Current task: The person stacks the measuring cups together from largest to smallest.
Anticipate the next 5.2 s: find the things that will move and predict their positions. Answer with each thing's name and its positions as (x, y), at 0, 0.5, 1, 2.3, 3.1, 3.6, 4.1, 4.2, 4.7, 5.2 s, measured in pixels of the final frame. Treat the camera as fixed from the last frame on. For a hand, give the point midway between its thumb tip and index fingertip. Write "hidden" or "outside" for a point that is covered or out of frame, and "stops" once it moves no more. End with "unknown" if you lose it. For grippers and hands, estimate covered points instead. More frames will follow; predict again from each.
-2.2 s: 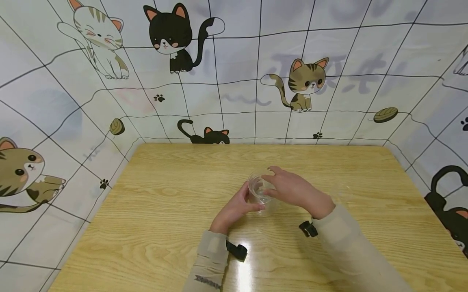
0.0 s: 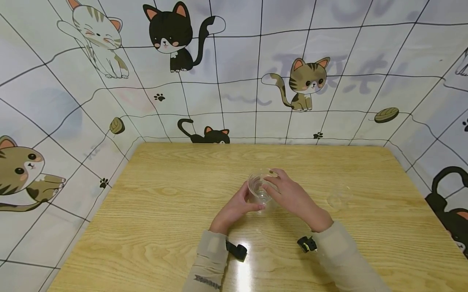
right hand: (266, 182) (267, 182) (267, 181) (269, 180) (271, 180) (284, 179) (313, 170) (320, 169) (342, 172) (345, 179)

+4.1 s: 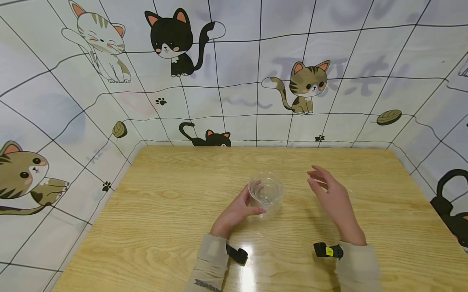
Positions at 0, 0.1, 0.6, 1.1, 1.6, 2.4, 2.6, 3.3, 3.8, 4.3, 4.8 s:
small clear plastic measuring cup: (341, 200) (341, 200) (341, 200) (341, 200) (340, 198) (336, 198) (333, 197) (325, 197) (326, 196) (325, 194) (327, 192)
right hand: (314, 173) (321, 172) (344, 175) (347, 182) (346, 184) (336, 184) (331, 184) (324, 189) (325, 191) (322, 188) (329, 182)

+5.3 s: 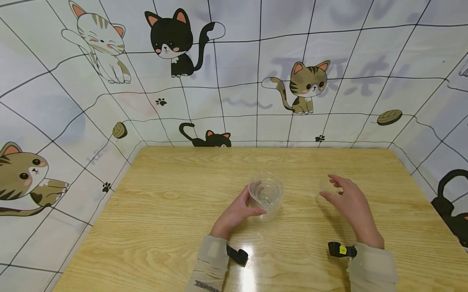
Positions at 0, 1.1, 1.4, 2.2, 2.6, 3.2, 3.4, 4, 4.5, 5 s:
small clear plastic measuring cup: (328, 192) (326, 192) (323, 192) (313, 193) (309, 192) (304, 191) (303, 191) (301, 192) stops
right hand: (328, 183) (325, 185) (324, 186) (314, 182) (310, 182) (308, 184) (308, 184) (305, 187) (302, 189) (301, 190)

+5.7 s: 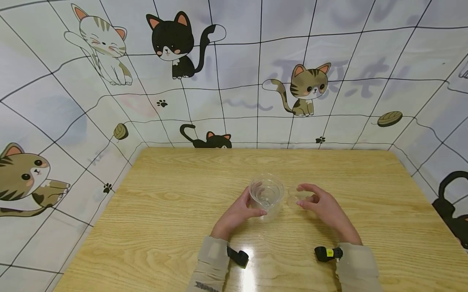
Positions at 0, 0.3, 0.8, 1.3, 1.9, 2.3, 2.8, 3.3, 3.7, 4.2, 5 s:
small clear plastic measuring cup: (298, 197) (298, 196) (298, 191) (302, 184) (301, 176) (290, 179) (278, 183) (274, 186) (270, 187) stops
right hand: (301, 193) (301, 193) (306, 187) (311, 180) (313, 175) (301, 178) (288, 182) (283, 184) (279, 188) (278, 188) (274, 183)

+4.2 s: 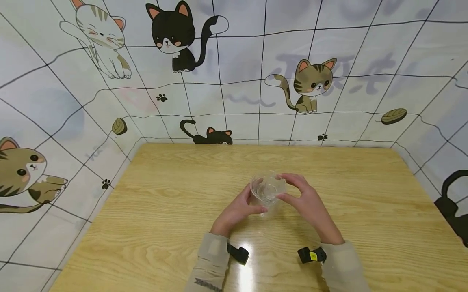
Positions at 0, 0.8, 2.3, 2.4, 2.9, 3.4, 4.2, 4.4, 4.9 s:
right hand: (281, 186) (277, 180) (272, 188) (272, 188) (272, 189) (271, 192) stops

